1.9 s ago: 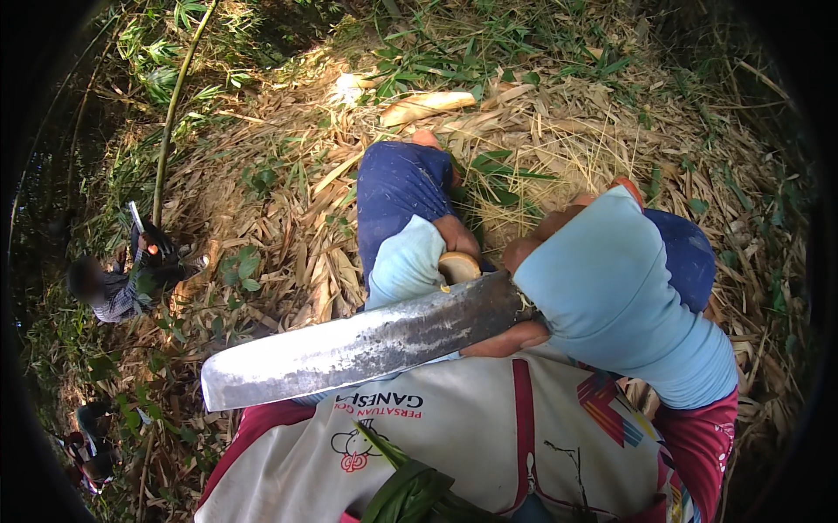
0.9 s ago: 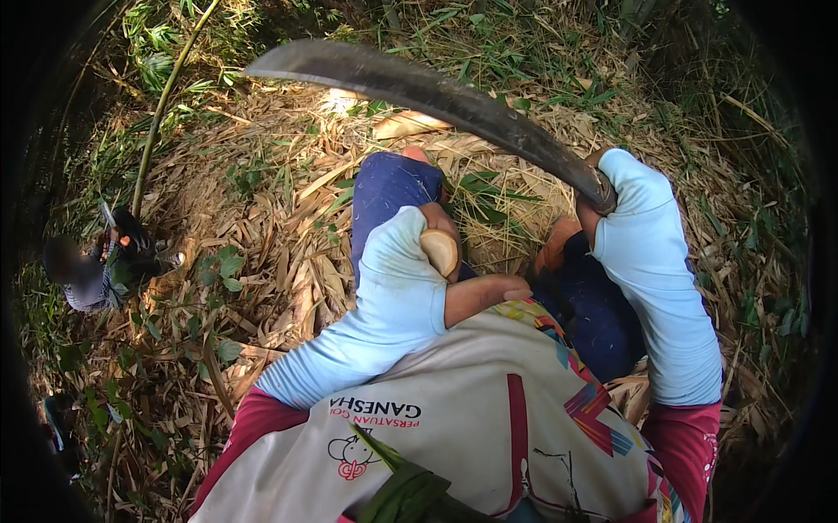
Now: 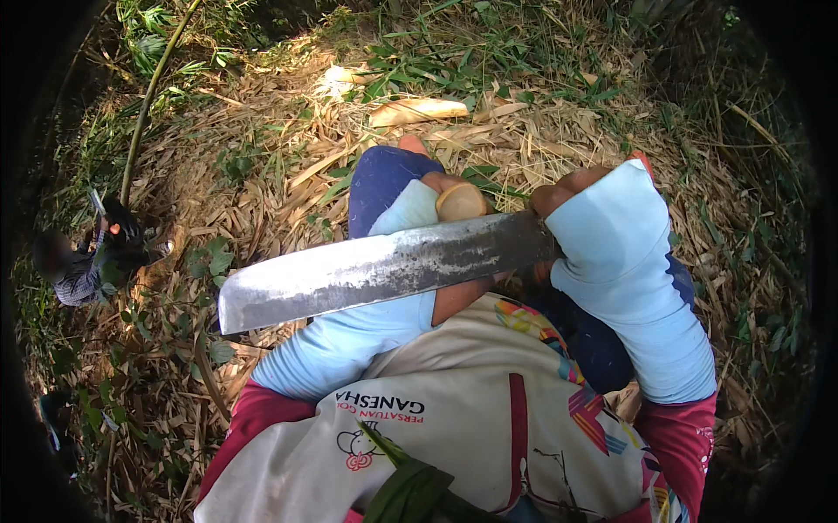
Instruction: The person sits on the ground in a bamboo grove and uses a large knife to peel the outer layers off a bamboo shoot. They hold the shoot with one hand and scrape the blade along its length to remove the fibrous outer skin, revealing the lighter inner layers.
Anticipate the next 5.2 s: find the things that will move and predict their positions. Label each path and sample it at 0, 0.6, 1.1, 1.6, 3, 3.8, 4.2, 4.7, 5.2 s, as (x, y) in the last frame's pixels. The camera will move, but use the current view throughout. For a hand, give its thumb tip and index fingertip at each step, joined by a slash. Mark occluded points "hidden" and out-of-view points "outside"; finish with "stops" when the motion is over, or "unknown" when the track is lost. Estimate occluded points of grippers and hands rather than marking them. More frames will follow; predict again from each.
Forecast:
large machete with wooden handle: (432, 258) (436, 262) (437, 278) (439, 295) (441, 295) (442, 298) (442, 303) (442, 316) (446, 305)
pale tapered bamboo shoot piece: (461, 205) (483, 209) (485, 228) (490, 237) (491, 239) (493, 247) (492, 250) (493, 260) (496, 256)
left hand: (467, 209)/(463, 187) (529, 312)/(513, 244) (517, 282)/(500, 237) (498, 237)/(504, 232) (545, 296)/(506, 234) (526, 285)/(519, 248) (489, 249)/(502, 248) (532, 314)/(509, 276) (550, 316)/(507, 286)
right hand: (548, 234)/(546, 218) (539, 227)/(537, 209) (541, 257)/(544, 229) (537, 269)/(543, 235) (533, 291)/(541, 240) (537, 289)/(542, 243) (545, 284)/(549, 244) (552, 283)/(543, 260) (556, 273)/(565, 253)

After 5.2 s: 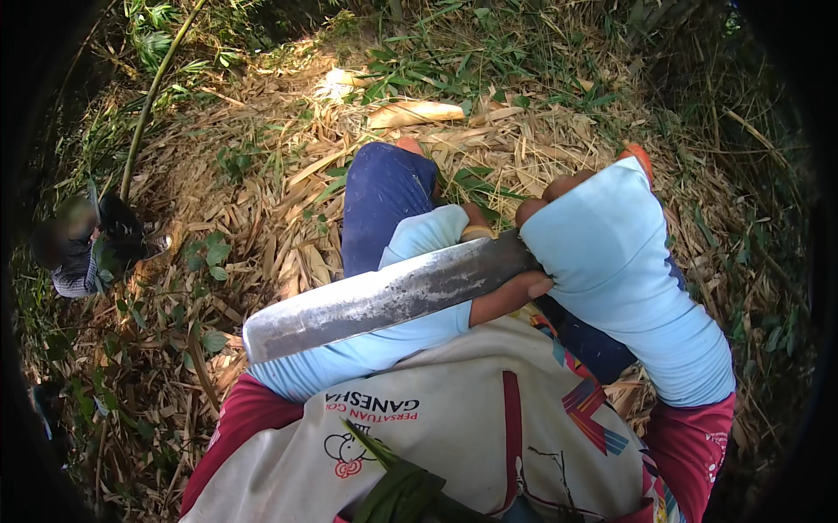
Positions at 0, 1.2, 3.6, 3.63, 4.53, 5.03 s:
large machete with wooden handle: (429, 282) (533, 69) (421, 320) (421, 320) (479, 114) (575, 82)
pale tapered bamboo shoot piece: (477, 234) (414, 175) (480, 258) (480, 258) (443, 253) (417, 185)
left hand: (531, 292)/(489, 263) (458, 180)/(433, 170) (512, 333)/(497, 270) (512, 333)/(497, 270) (495, 299)/(449, 254) (435, 184)/(425, 158)
right hand: (537, 251)/(544, 231) (541, 185)/(541, 159) (545, 293)/(532, 263) (545, 293)/(533, 263) (577, 214)/(581, 198) (571, 179)/(570, 152)

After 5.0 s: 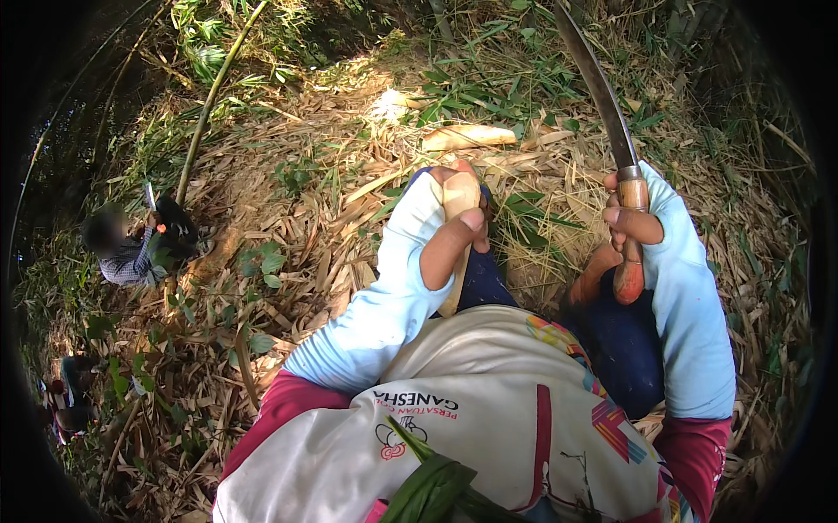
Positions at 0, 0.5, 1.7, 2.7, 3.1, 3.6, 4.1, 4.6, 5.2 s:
large machete with wooden handle: (610, 111) (618, 108) (625, 121) (607, 119) (473, 193) (470, 366) (472, 382) (461, 356) (434, 370)
pale tapered bamboo shoot piece: (460, 216) (429, 229) (418, 236) (445, 254) (481, 263) (529, 302) (534, 313) (520, 301) (507, 303)
left hand: (475, 216)/(467, 191) (434, 162)/(428, 161) (363, 171)/(390, 139) (416, 199)/(455, 193) (513, 296)/(507, 234) (552, 315)/(536, 292) (499, 418)/(513, 293) (554, 369)/(523, 297) (527, 370)/(508, 293)
right hand: (608, 211)/(608, 183) (623, 198)/(618, 170) (626, 206)/(618, 181) (606, 231)/(610, 193) (594, 259)/(599, 237) (592, 324)/(585, 298) (590, 338)/(587, 311) (575, 317)/(566, 293) (553, 334)/(555, 306)

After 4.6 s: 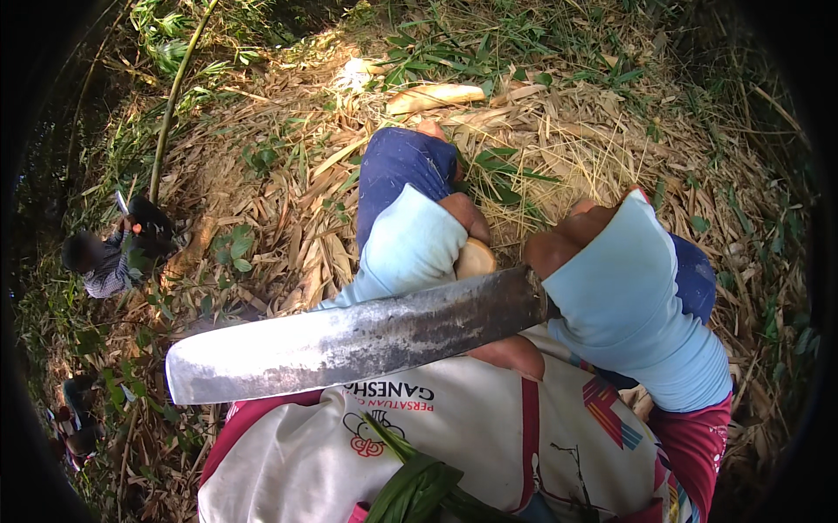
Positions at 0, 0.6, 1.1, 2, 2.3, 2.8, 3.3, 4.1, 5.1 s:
large machete with wooden handle: (409, 329) (379, 347) (368, 352) (347, 335) (351, 332) (359, 336) (357, 346) (366, 308) (406, 226)
pale tapered bamboo shoot piece: (474, 261) (459, 264) (443, 270) (422, 258) (432, 256) (438, 262) (438, 275) (433, 241) hidden
left hand: (522, 341)/(477, 257) (490, 343)/(458, 253) (481, 307)/(446, 258) (460, 280)/(428, 243) (458, 269)/(437, 241) (451, 265)/(444, 244) (454, 274)/(446, 258) (478, 267)/(493, 279) (470, 235)/(454, 187)
right hand: (543, 278)/(529, 249) (518, 299)/(515, 266) (513, 302)/(503, 272) (479, 307)/(475, 262) (487, 308)/(486, 262) (454, 353)/(497, 272) (454, 329)/(494, 266) (455, 324)/(500, 233) (559, 228)/(544, 184)

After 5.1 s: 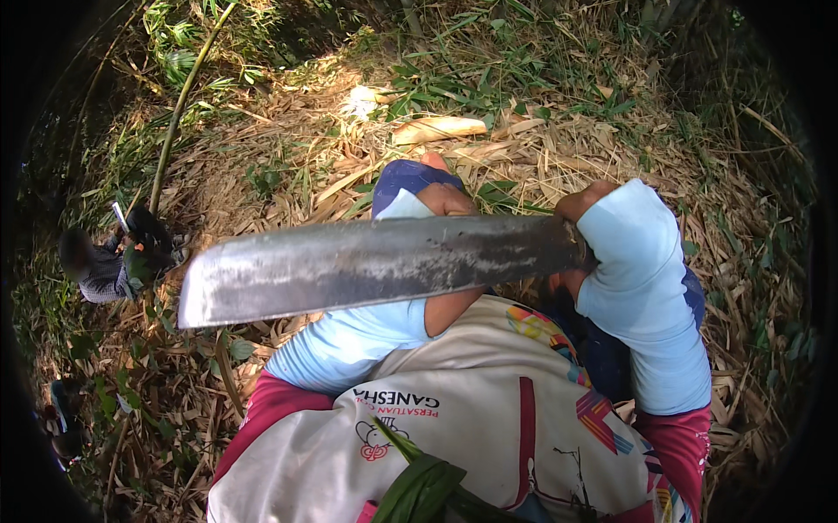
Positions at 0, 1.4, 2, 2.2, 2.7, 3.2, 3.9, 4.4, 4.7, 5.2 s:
large machete with wooden handle: (439, 256) (466, 315) (465, 319) (481, 293) (664, 97) (612, 73) (556, 67) (525, 86) (498, 101) (364, 198)
pale tapered bamboo shoot piece: hidden (519, 269) (516, 274) (499, 255) (465, 226) (420, 199) (384, 175) (347, 172) (344, 170) (351, 155)
left hand: (498, 265)/(484, 224) (550, 354)/(533, 275) (553, 344)/(505, 284) (547, 337)/(486, 289) (508, 268)/(469, 221) (454, 212)/(422, 187) (416, 174)/(388, 157) (309, 131)/(343, 111) (288, 125)/(344, 102) (366, 180)/(373, 155)
right hand: (570, 259)/(561, 222) (573, 309)/(566, 278) (563, 307)/(571, 293) (606, 257)/(611, 248) (658, 214)/(671, 209) (616, 216)/(630, 196) (569, 218)/(590, 197) (546, 221)/(563, 197) (534, 229)/(549, 205) (516, 227)/(498, 183)

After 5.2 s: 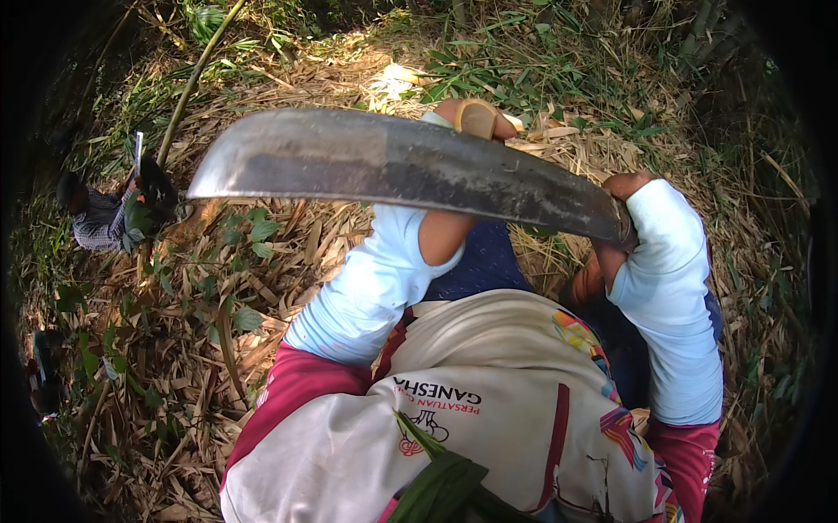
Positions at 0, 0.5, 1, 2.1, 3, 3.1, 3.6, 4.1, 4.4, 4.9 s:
large machete with wooden handle: (458, 173) (461, 267) (458, 277) (477, 226) (467, 304) (467, 304) (476, 255) (475, 304) (474, 308) (484, 279)
pale tapered bamboo shoot piece: (475, 123) (527, 207) (543, 214) hidden (550, 244) (550, 245) (549, 244) (547, 244) (550, 248) (559, 231)
left hand: (492, 153)/(496, 130) (561, 241)/(546, 190) (569, 285)/(572, 193) (552, 347)/(576, 227) (568, 284)/(571, 232) (567, 295)/(571, 232) (574, 316)/(572, 239) (570, 287)/(558, 222) (572, 290)/(562, 228) (577, 276)/(566, 224)
right hand: (605, 232)/(607, 189) (585, 253)/(587, 227) (588, 275)/(580, 231) (615, 276)/(616, 233) (565, 312)/(583, 259) (560, 315)/(582, 256) (589, 287)/(599, 239) (587, 283)/(587, 269) (555, 334)/(580, 259) (561, 315)/(591, 261)

